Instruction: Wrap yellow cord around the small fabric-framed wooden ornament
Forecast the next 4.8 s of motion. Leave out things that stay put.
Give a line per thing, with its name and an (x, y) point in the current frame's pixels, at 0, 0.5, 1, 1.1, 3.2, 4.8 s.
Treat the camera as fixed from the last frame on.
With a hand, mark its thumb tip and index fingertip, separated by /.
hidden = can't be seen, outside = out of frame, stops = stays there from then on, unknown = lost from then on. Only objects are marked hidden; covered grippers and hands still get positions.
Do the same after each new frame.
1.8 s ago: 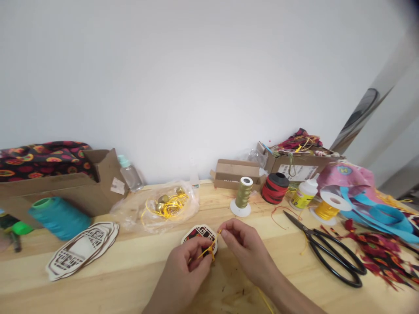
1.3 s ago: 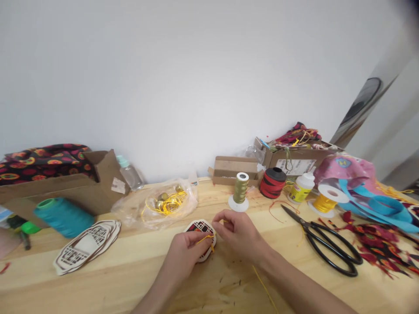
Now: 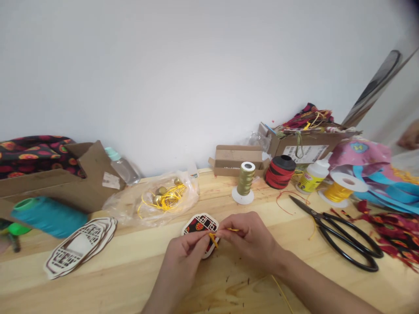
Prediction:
wooden ornament with fabric center: (200, 234) (203, 235) (203, 235) (202, 234) (204, 223) (204, 223)
right hand: (218, 231)/(216, 236) (221, 223)/(218, 228) stops

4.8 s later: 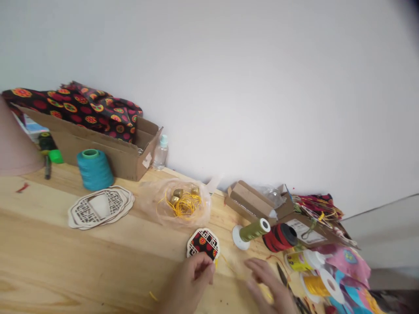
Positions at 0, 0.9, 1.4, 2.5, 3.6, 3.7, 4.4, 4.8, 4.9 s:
yellow cord: (215, 263) (223, 264) (223, 262) (225, 269) (226, 272) (227, 271) (223, 273) (224, 276) (226, 275)
left hand: (217, 264)/(214, 277) (226, 271)/(226, 270) (221, 268)/(220, 269) (227, 273)/(227, 278) (230, 276)/(230, 277) (230, 276)/(231, 274) (226, 278)/(228, 270) (229, 277)/(231, 279) (231, 279)/(232, 286)

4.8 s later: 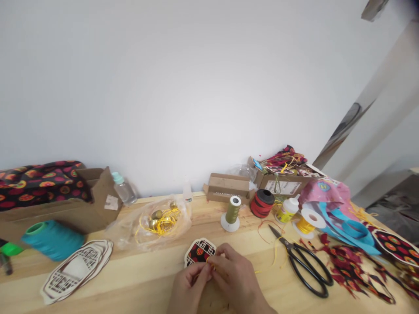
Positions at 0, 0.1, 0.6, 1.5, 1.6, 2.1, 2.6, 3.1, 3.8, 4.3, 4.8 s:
yellow cord: (211, 266) (211, 265) (210, 261) (216, 266) (216, 271) (212, 267) (212, 269) (212, 267) (220, 258) (220, 255) (218, 253)
left hand: (213, 264)/(220, 265) (214, 265)/(221, 271) (209, 262)/(211, 256) (211, 263)/(207, 256) (209, 264)/(204, 256) (209, 263)/(204, 256) (210, 268)/(209, 261) (213, 268)/(219, 269) (223, 263)/(224, 263) (221, 260)/(221, 259) (220, 259)/(218, 256)
right hand: (217, 268)/(206, 265) (215, 266)/(206, 267) (214, 262)/(208, 261) (229, 268)/(225, 272) (253, 290)/(254, 300) (233, 292)/(234, 274) (215, 270)/(217, 274) (217, 267)/(213, 275) (227, 245)/(221, 249) (227, 240)/(223, 244) (225, 236)/(221, 240)

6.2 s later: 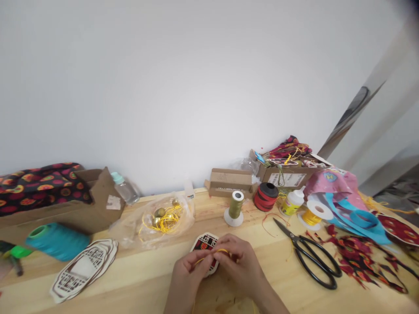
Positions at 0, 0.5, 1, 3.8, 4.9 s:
yellow cord: (217, 251) (217, 253) (215, 255) (210, 266) (208, 261)
right hand: (217, 253)/(211, 252) (216, 248)/(211, 258) (215, 249)/(213, 260) (209, 261)/(207, 255) (210, 253)/(209, 261)

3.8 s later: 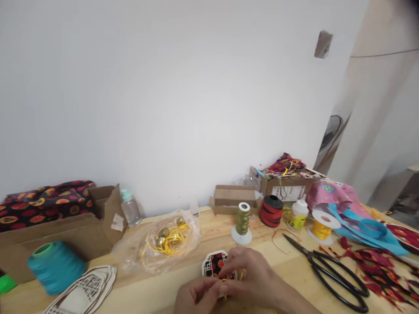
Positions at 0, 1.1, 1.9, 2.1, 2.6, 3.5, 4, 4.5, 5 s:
yellow cord: (224, 283) (221, 278) (226, 271) (226, 273) (223, 275) (217, 278) (218, 276) (218, 276) (220, 282)
right hand: (223, 275)/(220, 272) (223, 267)/(223, 277) (221, 274)/(217, 278) (221, 274)/(219, 280) (223, 266)/(225, 278) (221, 284)/(210, 272) (222, 279)/(213, 276) (223, 278)/(214, 279) (223, 278)/(220, 283)

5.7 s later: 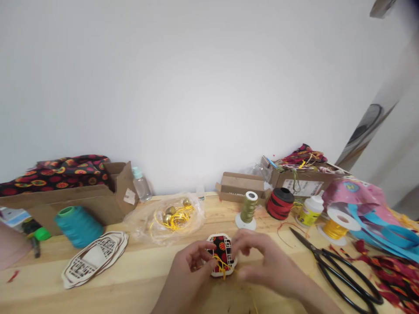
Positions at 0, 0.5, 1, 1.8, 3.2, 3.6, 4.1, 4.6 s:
left hand: (217, 261)/(215, 250) (219, 261)/(219, 254) (219, 259)/(222, 263) (220, 257)/(223, 258) (220, 254)/(226, 256) (220, 258)/(222, 256) (222, 260)/(223, 263) (221, 259)/(223, 257)
right hand: (234, 281)/(234, 261) (221, 262)/(221, 267) (221, 257)/(218, 262) (237, 238)/(237, 244) (228, 250)/(227, 258) stops

